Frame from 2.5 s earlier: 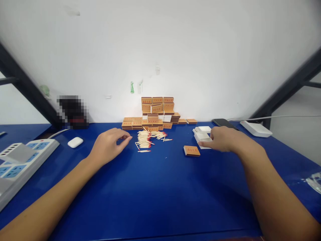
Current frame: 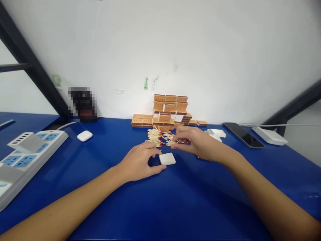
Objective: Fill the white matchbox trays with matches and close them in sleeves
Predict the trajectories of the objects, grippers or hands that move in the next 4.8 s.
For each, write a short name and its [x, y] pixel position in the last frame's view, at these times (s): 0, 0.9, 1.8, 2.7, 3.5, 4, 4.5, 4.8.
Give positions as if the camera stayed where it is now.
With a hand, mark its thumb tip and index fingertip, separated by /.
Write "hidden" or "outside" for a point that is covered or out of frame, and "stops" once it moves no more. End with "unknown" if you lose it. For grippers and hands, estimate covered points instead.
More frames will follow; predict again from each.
bunch of red-tipped matches: [172, 143] [163, 158] stops
right hand: [172, 145]/[176, 148] [165, 158]/[165, 160] [166, 157]/[165, 159] [168, 155]/[171, 159] [168, 151]/[166, 155] [168, 156]/[166, 160] [165, 157]/[158, 159] [168, 155]/[159, 157]

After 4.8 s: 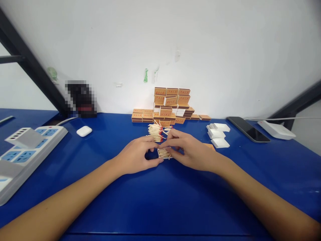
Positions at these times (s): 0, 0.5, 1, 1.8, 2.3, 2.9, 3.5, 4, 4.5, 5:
right hand: [169, 150]/[159, 151] [169, 156]/[166, 158] [169, 151]/[168, 154] [168, 152]/[167, 155] [164, 152]/[162, 154] [165, 147]/[164, 151] [164, 149]/[163, 151] [162, 156]/[159, 162] [161, 155]/[160, 160] [171, 141]/[168, 145]

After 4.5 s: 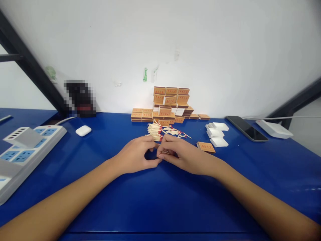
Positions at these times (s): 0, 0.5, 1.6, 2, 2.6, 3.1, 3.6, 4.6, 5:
left hand: [161, 159]/[155, 156] [161, 160]/[162, 150] stops
right hand: [161, 155]/[160, 159] [171, 141]/[167, 144] [189, 130]/[190, 132] [188, 135]/[192, 138] [191, 131]/[189, 132] [185, 132]/[182, 135] [172, 140]/[169, 140] [175, 135]/[176, 138] [184, 135]/[185, 135]

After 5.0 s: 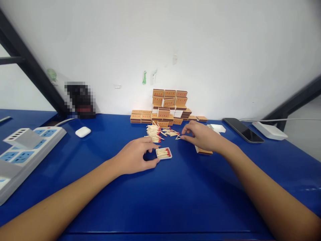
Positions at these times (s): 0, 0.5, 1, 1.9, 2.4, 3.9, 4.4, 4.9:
red-tipped match: [179, 137] [177, 138] [178, 139] [177, 139] [164, 151] hidden hidden hidden
right hand: [182, 136]/[183, 136] [181, 137]/[180, 137] [180, 138]/[179, 137] [176, 138]/[181, 142] [164, 150]/[167, 152] [174, 137]/[175, 138] [171, 137]/[173, 140] [165, 150]/[166, 152]

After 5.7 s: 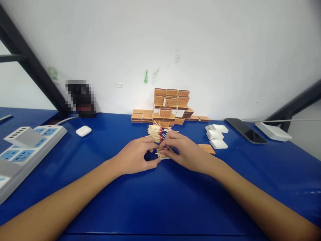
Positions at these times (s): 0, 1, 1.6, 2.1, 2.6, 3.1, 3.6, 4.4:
red-tipped match: [176, 144] [176, 144] [176, 144] [173, 147] [165, 150] hidden hidden hidden
left hand: [160, 159]/[159, 155] [159, 159]/[160, 153] [160, 159]/[164, 149] [159, 159]/[163, 151] [160, 159]/[162, 152] [160, 159]/[162, 150] [160, 159]/[159, 154] [160, 159]/[160, 154]
right hand: [163, 150]/[162, 152] [165, 148]/[163, 150] [174, 143]/[176, 146] [175, 147]/[178, 150] [168, 145]/[170, 150] [178, 140]/[179, 140] [168, 144]/[170, 149] [163, 149]/[164, 151]

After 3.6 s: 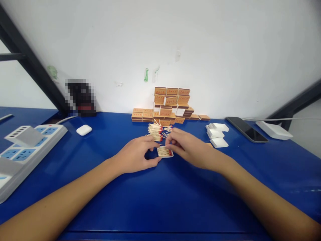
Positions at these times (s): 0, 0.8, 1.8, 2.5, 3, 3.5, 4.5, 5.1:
red-tipped match: hidden hidden hidden hidden [166, 135] [173, 139] [163, 151] hidden
right hand: [169, 143]/[171, 149] [164, 148]/[165, 150] [175, 136]/[178, 140] [170, 143]/[171, 146] [166, 135]/[169, 136] [175, 138]/[178, 143] [166, 149]/[159, 152] [171, 139]/[167, 141]

